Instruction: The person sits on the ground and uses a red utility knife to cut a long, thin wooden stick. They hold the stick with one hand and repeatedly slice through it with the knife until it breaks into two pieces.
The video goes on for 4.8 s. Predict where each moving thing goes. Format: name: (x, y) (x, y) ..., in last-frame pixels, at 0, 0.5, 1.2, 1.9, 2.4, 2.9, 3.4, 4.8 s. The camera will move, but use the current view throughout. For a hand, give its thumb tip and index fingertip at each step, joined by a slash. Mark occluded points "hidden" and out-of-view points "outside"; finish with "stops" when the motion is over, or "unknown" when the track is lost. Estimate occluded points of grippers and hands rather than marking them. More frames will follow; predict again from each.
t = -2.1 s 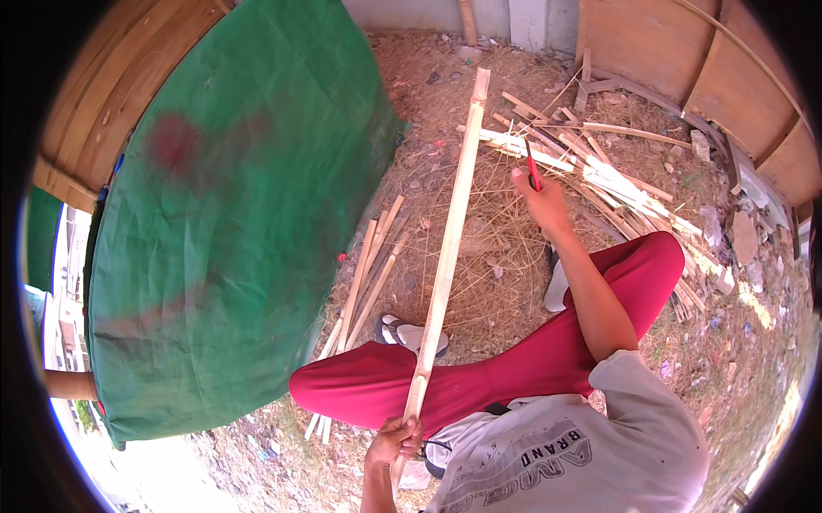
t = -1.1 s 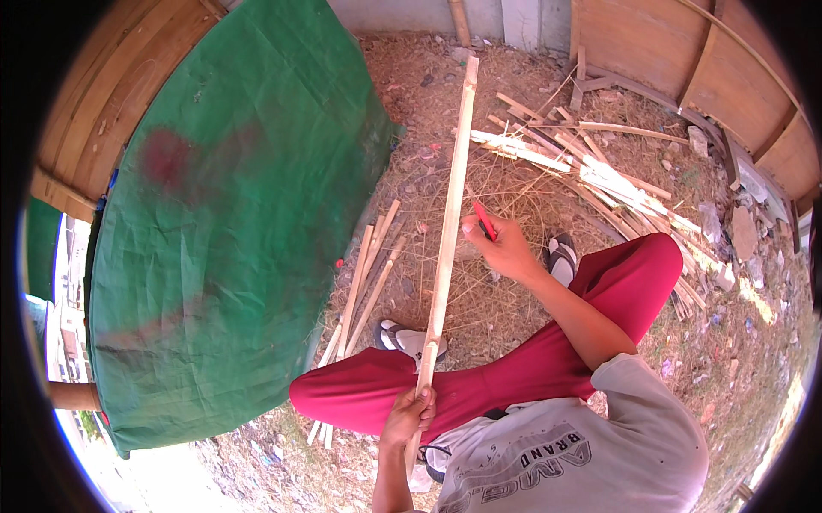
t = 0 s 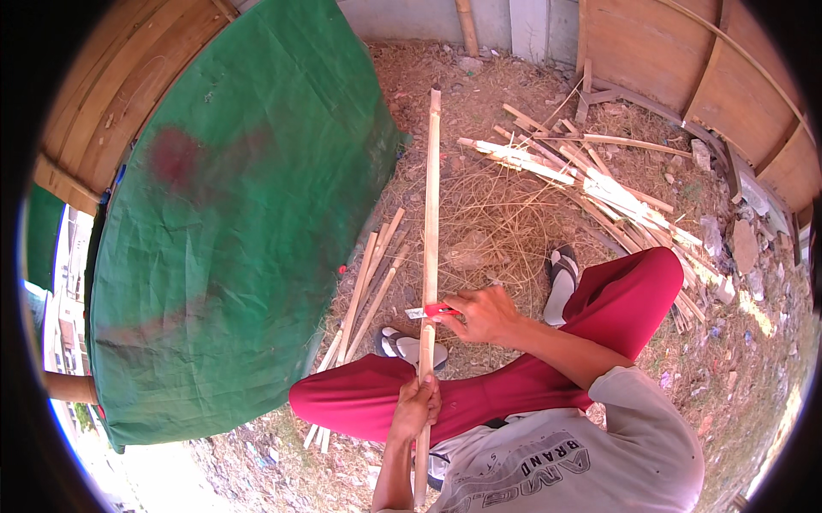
red utility knife: (446, 310) (449, 301) (490, 230) (501, 218) (543, 198) (497, 236) (446, 310) (476, 250)
long flat bamboo strip: (430, 308) (432, 312) (451, 350) (444, 369) (421, 413) (400, 358) (410, 305) (434, 344)
left hand: (430, 373)/(434, 392) (433, 379)/(437, 396) (436, 437)/(438, 451) (414, 470)/(412, 475) (388, 501)/(393, 504) (426, 443)/(414, 440) (438, 367)/(425, 375) (435, 447)/(427, 444)
right hand: (439, 320)/(446, 303) (443, 308)/(449, 295) (479, 234)/(488, 230) (491, 218)/(502, 221) (537, 195)/(546, 204) (488, 235)/(499, 238) (434, 320)/(440, 307) (462, 251)/(468, 245)

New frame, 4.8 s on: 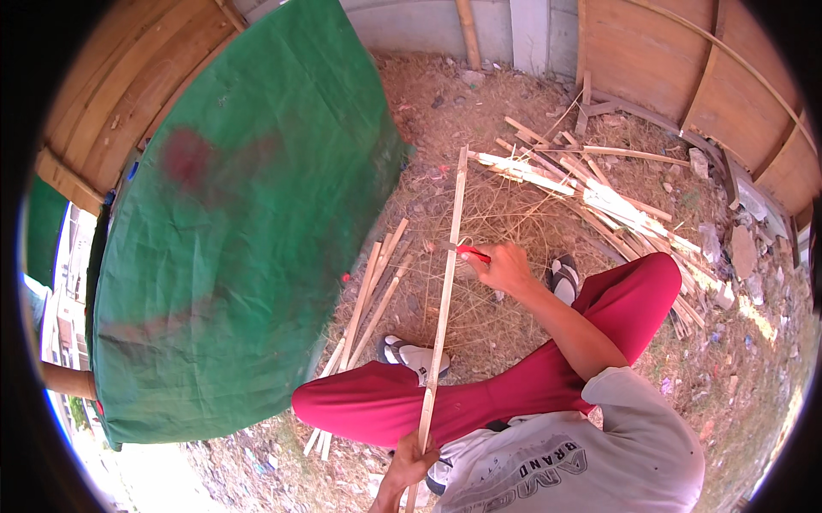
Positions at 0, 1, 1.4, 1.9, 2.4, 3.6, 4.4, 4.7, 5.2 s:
red utility knife: (479, 256) (499, 237) (499, 236) (498, 235) (542, 213) (504, 217) (491, 245) (483, 246) (490, 238)
long flat bamboo strip: (438, 349) (436, 389) (439, 387) (439, 388) (472, 381) (432, 368) (408, 377) (425, 370) (430, 356)
left hand: (438, 450)/(430, 447) (424, 490)/(421, 486) (420, 490)/(418, 489) (421, 494)/(418, 493) (417, 505)/(414, 504) (397, 492)/(394, 482) (399, 493)/(395, 489) (402, 492)/(398, 489) (398, 482)/(394, 480)
right hand: (466, 257)/(471, 252) (490, 237)/(498, 235) (492, 237)/(500, 233) (489, 235)/(497, 231) (530, 207)/(540, 216) (481, 215)/(485, 216) (466, 237)/(468, 246) (458, 236)/(456, 245) (456, 234)/(474, 243)

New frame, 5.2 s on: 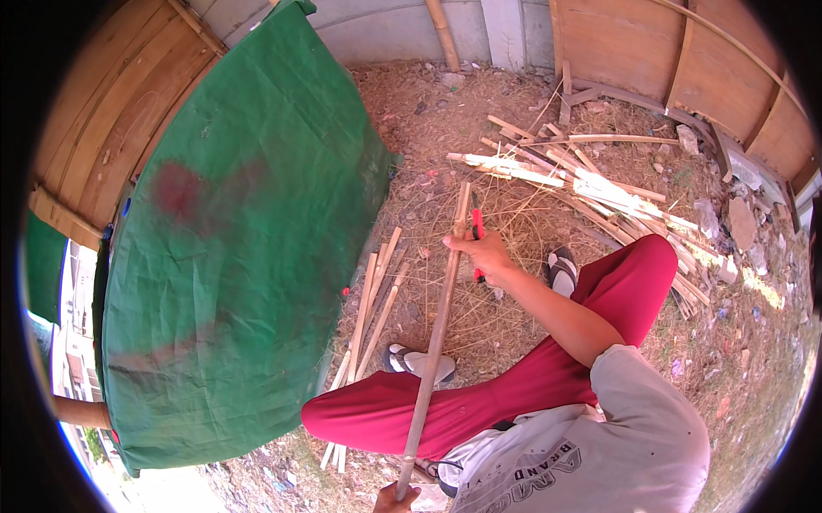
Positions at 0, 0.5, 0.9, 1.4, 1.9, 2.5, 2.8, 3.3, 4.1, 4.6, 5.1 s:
red utility knife: (479, 240) (471, 243) (462, 249) (472, 240) (470, 267) (477, 257) (471, 280) (466, 279) (468, 278) (471, 280) (501, 242)
long flat bamboo strip: (432, 362) (427, 358) (416, 360) (421, 372) (431, 389) (429, 413) (428, 398) (429, 395) (432, 394) (439, 394) (443, 413)
left hand: (413, 488)/(410, 487) (408, 483)/(392, 483) (420, 417)/(377, 408) (428, 391)/(420, 409) (438, 407)/(431, 423) (441, 431)/(431, 450) (435, 420)/(431, 429) (425, 419)/(426, 419) (430, 422)/(434, 417) (433, 423)/(446, 438) (433, 444)/(445, 445)
right hand: (445, 239)/(464, 247) (451, 235)/(442, 239) (442, 240)/(433, 244) (461, 245)/(459, 237) (463, 273)/(467, 259) (469, 257)/(475, 251) (462, 284)/(466, 276) (456, 285)/(462, 276) (456, 284)/(463, 275) (460, 287)/(466, 279) (485, 245)/(498, 245)

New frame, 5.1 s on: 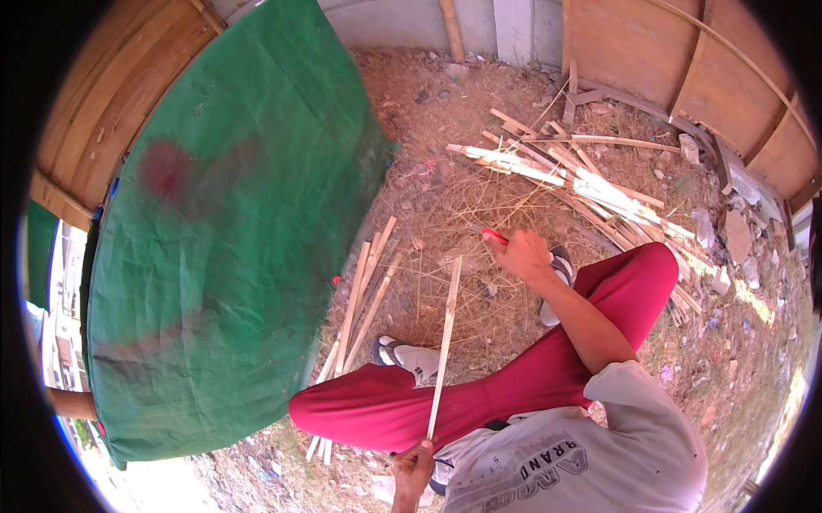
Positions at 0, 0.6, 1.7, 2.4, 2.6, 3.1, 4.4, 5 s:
red utility knife: (498, 239) (480, 257) (475, 262) (491, 256) (507, 245) (574, 201) (569, 207) (576, 208)
long flat bamboo strip: (434, 410) (414, 393) (412, 391) (383, 359) (393, 324) (406, 250) (411, 262) (388, 276)
left hand: (424, 442)/(435, 443) (414, 424)/(408, 423) (420, 420)/(409, 418) (366, 377)/(362, 375) (368, 341)/(367, 332) (389, 297)/(317, 269) (261, 348)/(269, 340) (281, 355)/(269, 364)
right hand: (483, 241)/(496, 242) (465, 257)/(466, 255) (463, 261)/(464, 259) (470, 241)/(463, 257) (494, 219)/(483, 232) (576, 170)/(569, 183) (568, 179)/(559, 190) (580, 181)/(570, 188)

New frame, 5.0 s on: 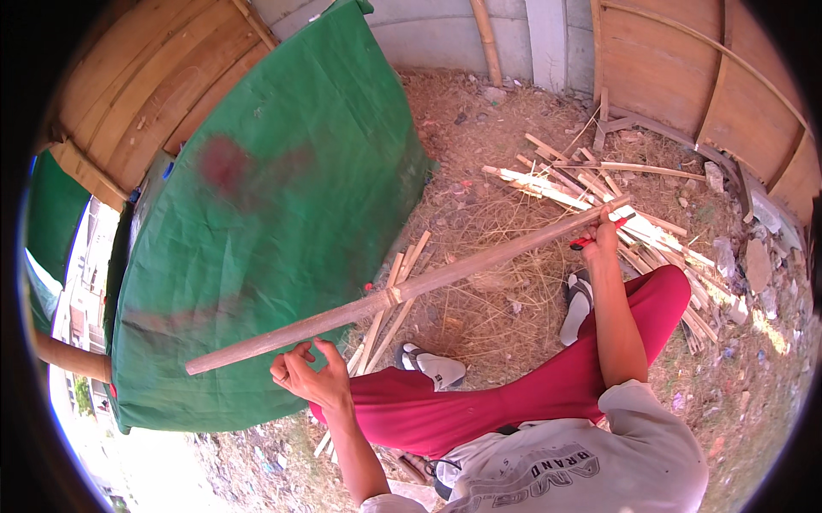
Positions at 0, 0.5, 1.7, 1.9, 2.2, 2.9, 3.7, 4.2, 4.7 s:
red utility knife: (602, 232) (599, 232) (564, 371) (563, 394) (558, 400) (562, 400) (563, 406) stops
long flat bamboo strip: (421, 283) (438, 295) (348, 358) (355, 352) (357, 351) hidden hidden hidden hidden
left hand: (314, 341)/(302, 347) (365, 339)/(349, 323) (328, 389)/(325, 387) (325, 387)/(331, 388) (324, 387)/(329, 388) (297, 410)/(304, 402) (314, 391)/(310, 390) (302, 382)/(312, 386) (302, 390)/(311, 395)
right hand: (607, 206)/(597, 212) (605, 204)/(595, 209) (562, 385)/(564, 370) (566, 407)/(567, 391) (565, 410)/(564, 395) (560, 411)/(555, 391) (659, 321)/(655, 327) (655, 303)/(663, 301) (651, 288)/(659, 275)

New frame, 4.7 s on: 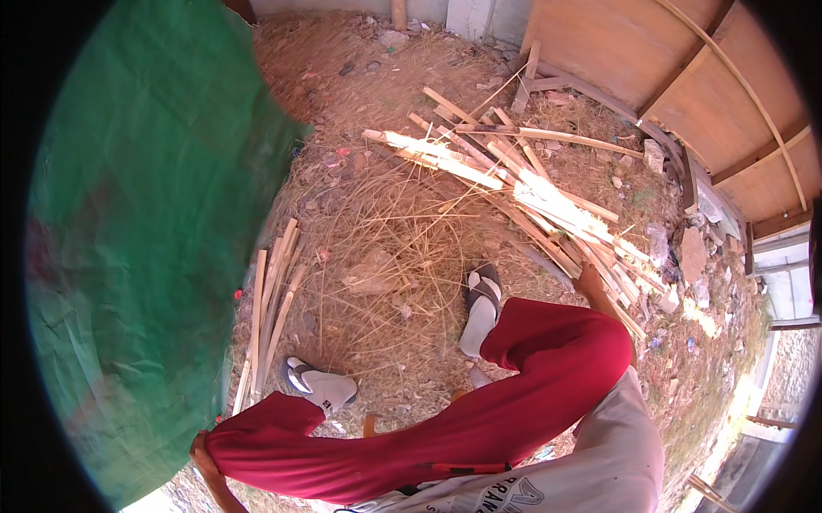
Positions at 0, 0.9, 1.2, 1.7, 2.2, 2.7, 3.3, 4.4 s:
thin bamboo strip with dark back: hidden (573, 257) (575, 259) (595, 257) (695, 272) (637, 192) (382, 237) (445, 224)
left hand: (201, 433)/(211, 433) (204, 437)/(212, 437) (205, 438)/(213, 439) (204, 438)/(214, 438) (206, 441)/(216, 437) (224, 412)/(205, 398) (239, 317)/(257, 295) (260, 316)/(277, 316)
right hand: (574, 279)/(584, 264) (563, 273)/(571, 259) (570, 270)/(572, 261) (585, 256)/(592, 246) (705, 279)/(705, 269) (686, 240)/(680, 246) (465, 241)/(470, 241) (496, 231)/(506, 235)

